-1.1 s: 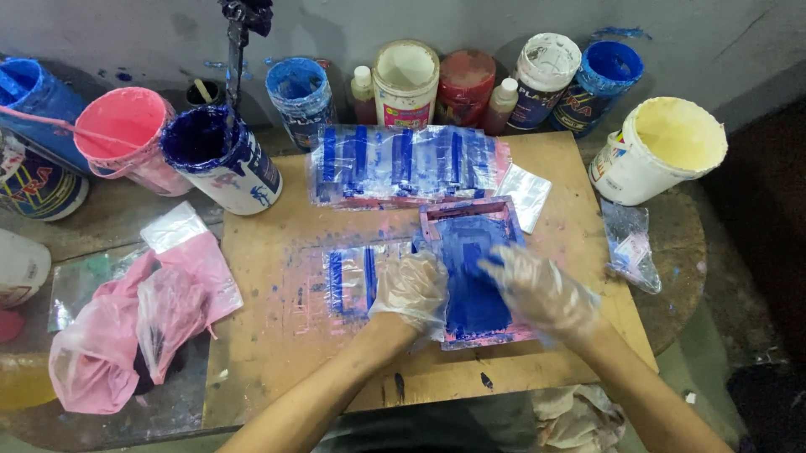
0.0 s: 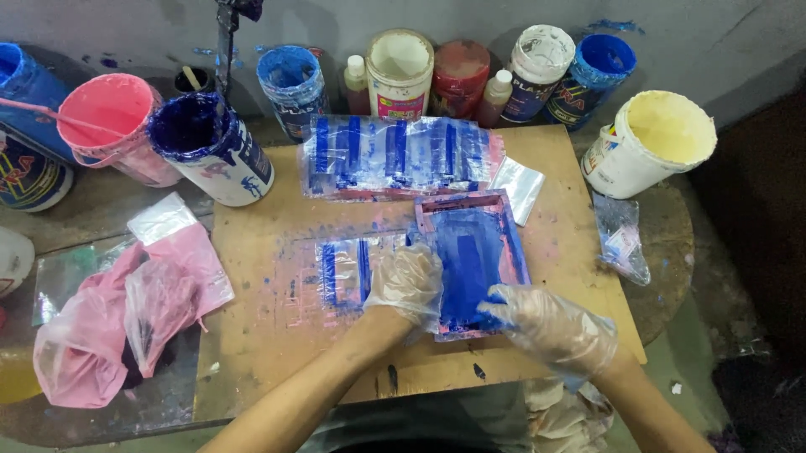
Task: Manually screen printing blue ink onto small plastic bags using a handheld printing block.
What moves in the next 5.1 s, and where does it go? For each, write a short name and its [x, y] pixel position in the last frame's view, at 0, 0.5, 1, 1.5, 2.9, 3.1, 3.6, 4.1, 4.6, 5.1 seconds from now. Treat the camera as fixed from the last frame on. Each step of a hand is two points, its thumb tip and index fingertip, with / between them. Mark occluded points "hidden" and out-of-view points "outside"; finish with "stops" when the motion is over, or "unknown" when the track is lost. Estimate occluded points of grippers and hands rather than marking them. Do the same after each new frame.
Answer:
pink screen printing frame with blue ink: [471, 266] [473, 265] [468, 267] [476, 264] [476, 263] [478, 265] [533, 243] [503, 325] [454, 362] [456, 355]
small blue squeegee block: [494, 305] [463, 212] [485, 305] [462, 222] [486, 206] [486, 206] [549, 182] [463, 247] [387, 331] [388, 328]
clear plastic bag with blue stripes: [368, 271] [368, 271] [368, 271] [368, 271] [368, 271] [390, 288] [392, 279] [395, 279] [395, 279] [400, 270]
left hand: [435, 271]/[431, 272] [430, 265]/[425, 274] [429, 272]/[423, 279] [430, 262]/[426, 272] [369, 301]/[346, 270] [343, 285]/[316, 246] [343, 282]/[312, 237] [310, 281]/[300, 245] [327, 250]/[320, 212] [354, 246]/[348, 208]
right hand: [503, 310]/[476, 294] [475, 217]/[461, 204] [503, 311]/[476, 302] [472, 227]/[466, 218] [502, 244]/[518, 253] [496, 251]/[511, 255] [560, 229]/[572, 221] [510, 278]/[497, 254] [431, 329]/[408, 297] [437, 259]/[430, 229]

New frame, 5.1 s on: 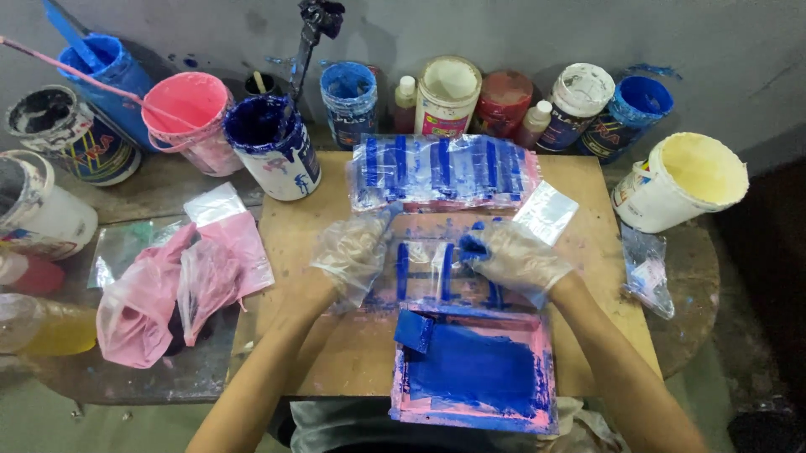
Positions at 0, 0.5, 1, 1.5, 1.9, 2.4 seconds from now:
clear plastic bag with blue stripes: [441, 272] [435, 256] [464, 211] [425, 160] [426, 157] [422, 153]
left hand: [399, 245]/[394, 211] [409, 239]/[413, 194] [425, 214]/[454, 148] [375, 145]/[370, 125] [363, 131]/[359, 127] [350, 124]/[343, 116]
right hand: [468, 270]/[464, 241] [483, 238]/[478, 233] [511, 167]/[498, 153] [465, 137]/[471, 122] [486, 139]/[490, 111] [458, 148]/[454, 134]

